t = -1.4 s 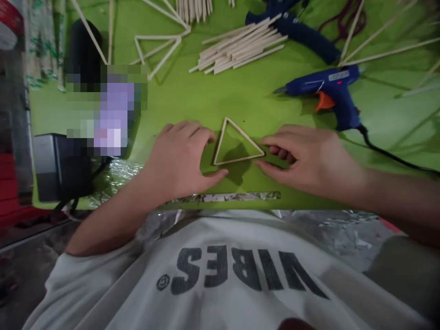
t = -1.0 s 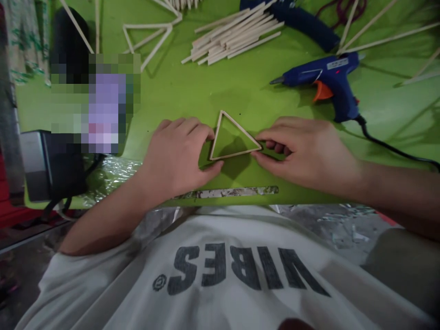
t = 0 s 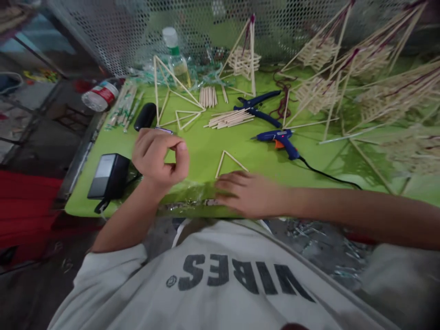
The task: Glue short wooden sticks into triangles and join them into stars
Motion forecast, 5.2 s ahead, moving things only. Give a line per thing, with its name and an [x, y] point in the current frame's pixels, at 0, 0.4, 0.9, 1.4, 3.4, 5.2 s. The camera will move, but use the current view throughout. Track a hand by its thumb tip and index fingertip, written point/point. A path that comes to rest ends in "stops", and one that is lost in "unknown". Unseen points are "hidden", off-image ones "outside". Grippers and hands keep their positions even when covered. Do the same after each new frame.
left hand: [181, 143]/[183, 145] [95, 159]/[112, 147] [175, 215]/[165, 193] [157, 215]/[156, 209] unknown
right hand: [226, 204]/[215, 197] [201, 220]/[184, 205] [209, 222]/[189, 206] [243, 211]/[226, 208] [248, 125]/[244, 119] [229, 129]/[227, 119]

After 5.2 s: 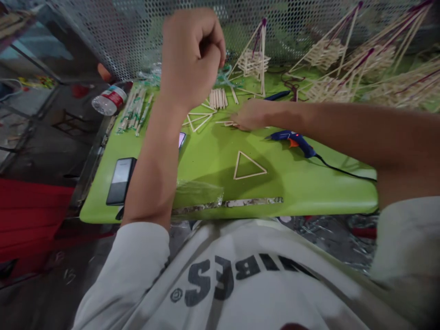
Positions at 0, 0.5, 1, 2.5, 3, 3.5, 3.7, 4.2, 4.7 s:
bundle of short wooden sticks: [235, 122] [236, 119] [261, 52] [245, 109] [234, 94] [208, 65] [200, 65] [211, 70] [212, 76]
left hand: [199, 100]/[226, 30] [213, 57]/[224, 71] [258, 112]/[256, 100] unknown
right hand: [240, 131]/[237, 121] [236, 126]/[235, 118] [254, 45]/[253, 56] [262, 75]/[242, 93] [243, 86]/[246, 77] [217, 129]/[235, 127] [216, 116]/[233, 121] [242, 80]/[248, 103] [225, 128]/[244, 130]

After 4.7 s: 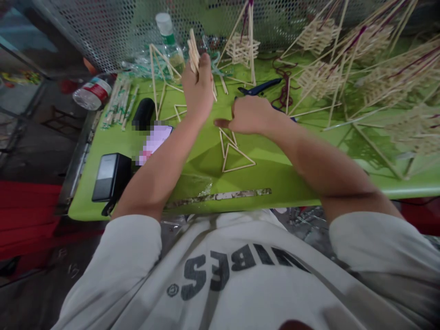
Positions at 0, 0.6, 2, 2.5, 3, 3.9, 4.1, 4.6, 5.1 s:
bundle of short wooden sticks: [191, 63] [194, 69] [191, 60] [208, 67] [225, 74] [195, 60] [191, 38] outside outside
right hand: [212, 120]/[233, 122] [219, 134]/[218, 130] [220, 136]/[219, 137] [234, 72]/[237, 76] [227, 76]/[230, 80] [215, 87]/[229, 87] [214, 68]/[237, 80] [230, 43]/[238, 62] [250, 28]/[252, 62]

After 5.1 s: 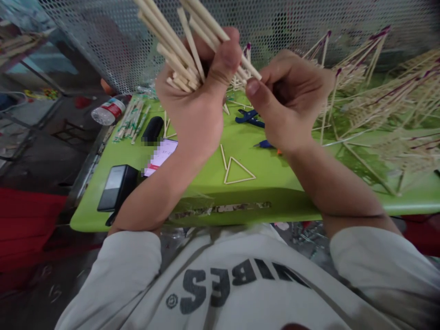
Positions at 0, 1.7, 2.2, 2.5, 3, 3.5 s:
bundle of short wooden sticks: [189, 48] [183, 60] [208, 97] [217, 109] [224, 112] [195, 90]
left hand: [238, 37]/[235, 45] [198, 58]/[193, 65] unknown

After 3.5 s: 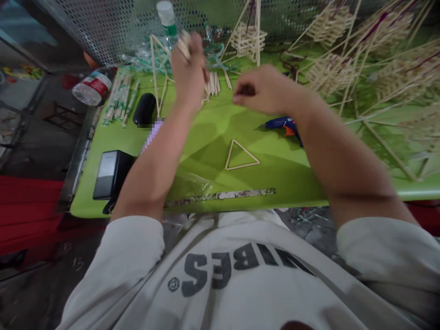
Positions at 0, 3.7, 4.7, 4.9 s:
bundle of short wooden sticks: [188, 53] [220, 118] stops
left hand: [191, 35]/[198, 56] [230, 107]/[226, 113] [224, 153]/[227, 156] [225, 154]/[228, 156]
right hand: [230, 104]/[233, 105] [229, 183]/[231, 181] [253, 165]/[262, 159] [253, 165]/[262, 160]

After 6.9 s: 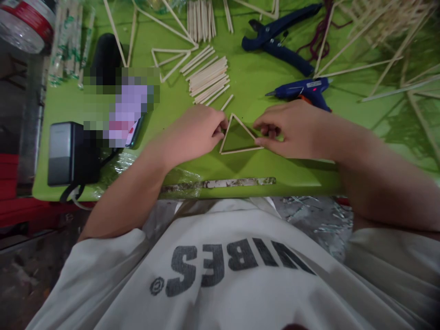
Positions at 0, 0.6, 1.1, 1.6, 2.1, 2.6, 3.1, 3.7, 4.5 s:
left hand: [219, 133]/[224, 134] [221, 134]/[227, 134] [220, 135]/[226, 134] [214, 122]/[216, 132] [220, 118]/[213, 131] [229, 117]/[228, 121] [222, 119]/[227, 121] [224, 121]/[225, 125] [220, 120]/[224, 125]

